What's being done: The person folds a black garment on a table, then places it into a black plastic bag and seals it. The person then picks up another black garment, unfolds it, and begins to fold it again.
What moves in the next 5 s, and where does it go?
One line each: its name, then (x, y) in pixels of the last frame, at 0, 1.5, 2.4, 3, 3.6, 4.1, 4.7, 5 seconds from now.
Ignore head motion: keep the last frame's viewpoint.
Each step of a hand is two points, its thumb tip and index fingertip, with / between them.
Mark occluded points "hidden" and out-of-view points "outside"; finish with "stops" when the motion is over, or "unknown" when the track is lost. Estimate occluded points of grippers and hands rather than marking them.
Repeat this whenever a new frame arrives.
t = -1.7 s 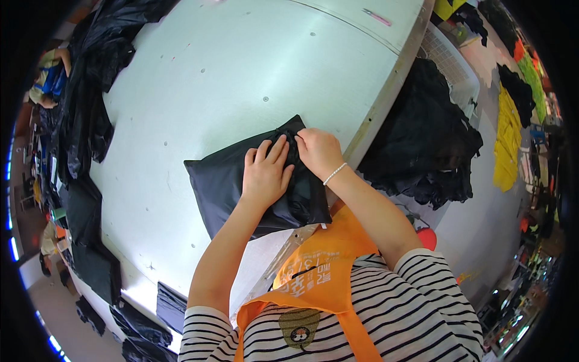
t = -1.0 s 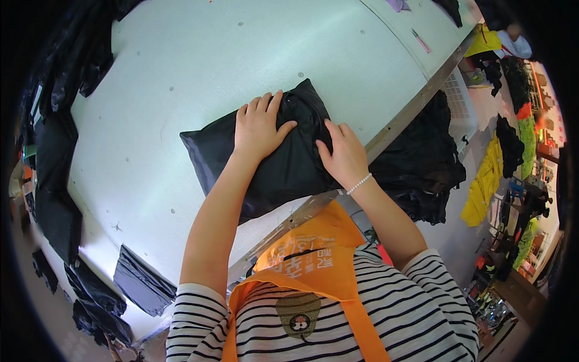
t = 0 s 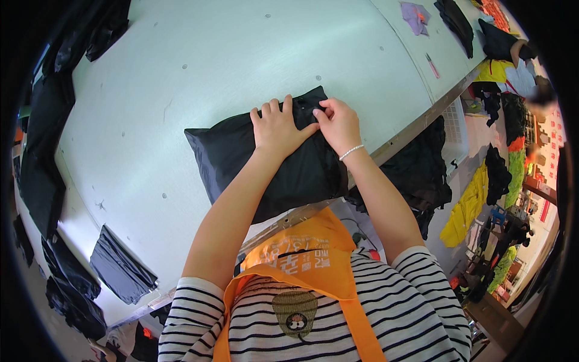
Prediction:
black garment package with HIMALAYA label: (270, 158) (266, 165) (260, 156) (258, 149) (258, 149) (257, 153) (279, 150) (256, 231)
left hand: (311, 125)/(286, 96) (284, 92)/(281, 97) (312, 117)/(282, 101) (311, 115)/(279, 101) (310, 114)/(278, 100) (335, 145)/(307, 120) (260, 240)/(241, 238) (278, 300)/(264, 305)
right hand: (317, 110)/(322, 109) (297, 97)/(295, 97) (320, 150)/(323, 148) (328, 175)/(335, 162) (328, 170)/(328, 167) (347, 184)/(340, 191) (327, 142)/(325, 133) (265, 258)/(251, 235)

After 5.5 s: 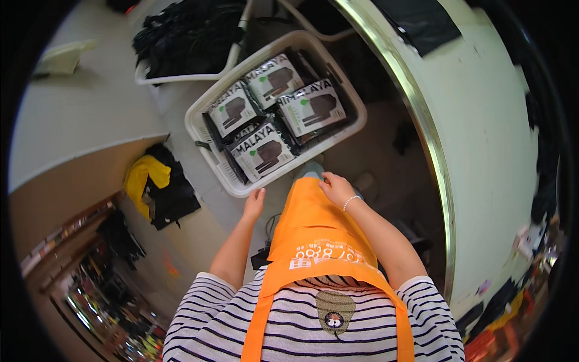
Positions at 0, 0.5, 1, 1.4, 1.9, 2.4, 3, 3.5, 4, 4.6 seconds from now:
black hooded rain jacket: (434, 298) (434, 298) (379, 297) (387, 309) (415, 325) (447, 308) (456, 295) (401, 243) (442, 277) (462, 332)
left hand: (262, 190)/(256, 191) (304, 153)/(303, 141) (424, 220)/(443, 215) (399, 242)/(416, 238) (427, 288)/(436, 274) (502, 256)/(514, 232) (414, 269)/(427, 231) (358, 240)/(362, 204) (450, 273)/(472, 214) (515, 148)/(519, 134)
right hand: (321, 185)/(326, 176) (355, 250)/(353, 249) (343, 306)/(341, 304) (358, 315)/(356, 315) (403, 323)/(414, 321) (425, 324)/(437, 316) (484, 351)/(493, 341) (387, 344)/(388, 329) (371, 266)/(380, 244) outside

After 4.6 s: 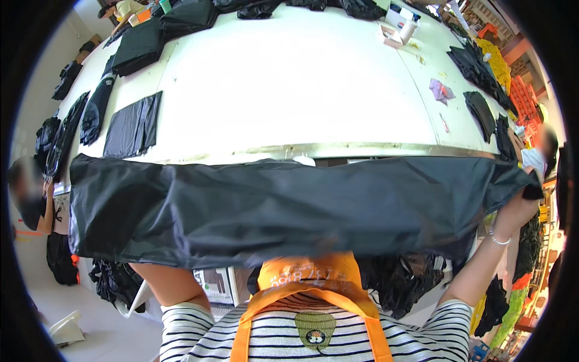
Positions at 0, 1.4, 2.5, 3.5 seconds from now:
black hooded rain jacket: (289, 208) (312, 79) (323, 93) (321, 77)
pink thread snips: (444, 122) (444, 122) (439, 113) (360, 26)
left hand: (98, 168)/(87, 173) (258, 61)/(259, 68) (347, 73)/(349, 66) (341, 51)/(337, 50)
right hand: (521, 160)/(522, 158) (362, 75)/(369, 86) (435, 123)/(440, 121) (347, 40)/(346, 42)

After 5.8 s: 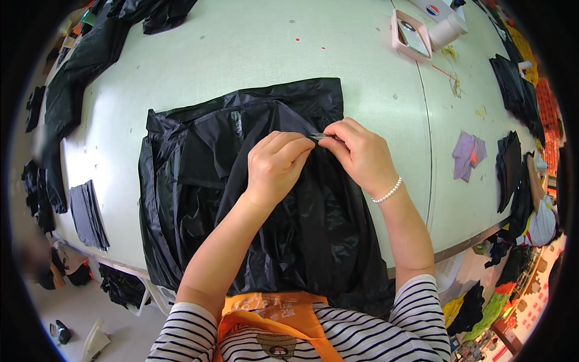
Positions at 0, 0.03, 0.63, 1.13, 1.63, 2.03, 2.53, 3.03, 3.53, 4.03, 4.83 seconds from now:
black hooded rain jacket: (258, 195) (257, 195) (236, 207) (205, 218) (226, 216) (235, 216) (219, 232) (216, 230) (218, 232) (215, 229) (215, 224)
pink thread snips: (326, 138) (325, 137) (372, 135) (225, 227) (302, 218) (356, 210) (404, 200) stops
left hand: (304, 147)/(308, 144) (304, 147)/(307, 144) (203, 185)/(209, 196) (166, 149)/(173, 156) (139, 161)/(143, 156) (234, 237)/(243, 230) (220, 232)/(228, 224) (179, 242)/(177, 224) (167, 205)/(164, 192) (169, 202)/(160, 188) (177, 202)/(168, 195)
right hand: (322, 141)/(332, 137) (322, 141)/(332, 137) (364, 138)/(364, 116) (225, 237)/(219, 205) (335, 205)/(341, 195) (379, 180)/(396, 161) (222, 223)/(216, 216) (245, 193)/(241, 188) (331, 190)/(329, 186) (314, 201)/(312, 190) (261, 185)/(267, 186)

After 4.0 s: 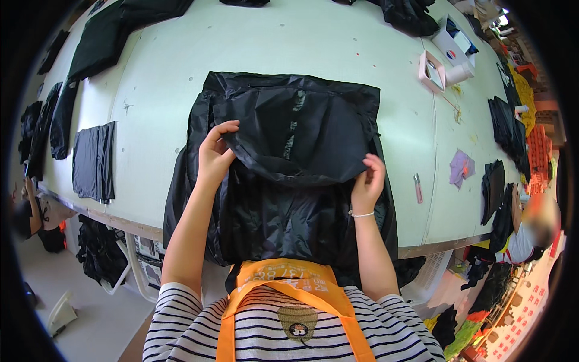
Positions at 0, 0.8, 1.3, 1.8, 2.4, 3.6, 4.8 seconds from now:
black hooded rain jacket: (282, 176) (286, 170) (288, 173) (294, 174) (296, 164) (280, 161) (289, 176)
pink thread snips: (418, 187) (418, 187) (418, 187) (419, 186) (344, 134) (303, 119) (425, 201)
left hand: (242, 142)/(238, 127) (248, 145)/(239, 138) (298, 143)/(295, 141) (287, 132)/(287, 133) (286, 130)/(283, 129) (293, 117)/(291, 114) (221, 177)/(214, 160)
right hand: (364, 170)/(367, 159) (337, 144)/(338, 147) (293, 188)/(289, 181) (413, 183)/(422, 178) (341, 141)/(347, 135) (303, 127)/(311, 124) (395, 181)/(399, 169)

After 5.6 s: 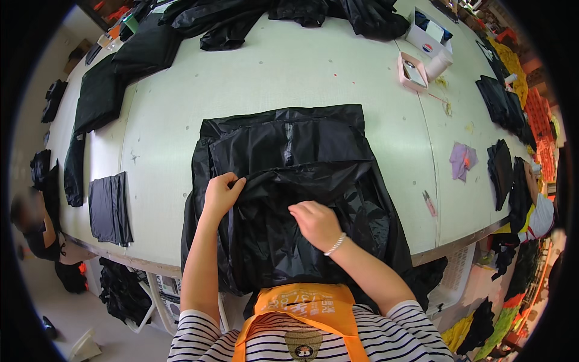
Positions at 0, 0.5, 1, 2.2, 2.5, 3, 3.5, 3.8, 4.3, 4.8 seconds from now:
black hooded rain jacket: (289, 199) (300, 195) (293, 196) (289, 191) (289, 189) (284, 184) (284, 190) (285, 193) (291, 188) (288, 189)
left hand: (243, 181)/(234, 187) (239, 162)/(228, 170) (286, 208)/(284, 192) (303, 194)/(300, 165) (300, 196)/(295, 169) (240, 164)/(233, 149) (293, 184)/(296, 164) (293, 181)/(297, 164) (288, 205)/(291, 186) (284, 186)/(282, 179)
right hand: (302, 209)/(299, 204) (294, 210)/(295, 204) (325, 208)/(328, 202) (364, 165)/(379, 165) (362, 166)/(363, 161) (282, 192)/(279, 170) (300, 160)/(298, 144) (300, 226)/(292, 201) (291, 181)/(301, 179) (291, 179)/(295, 174)

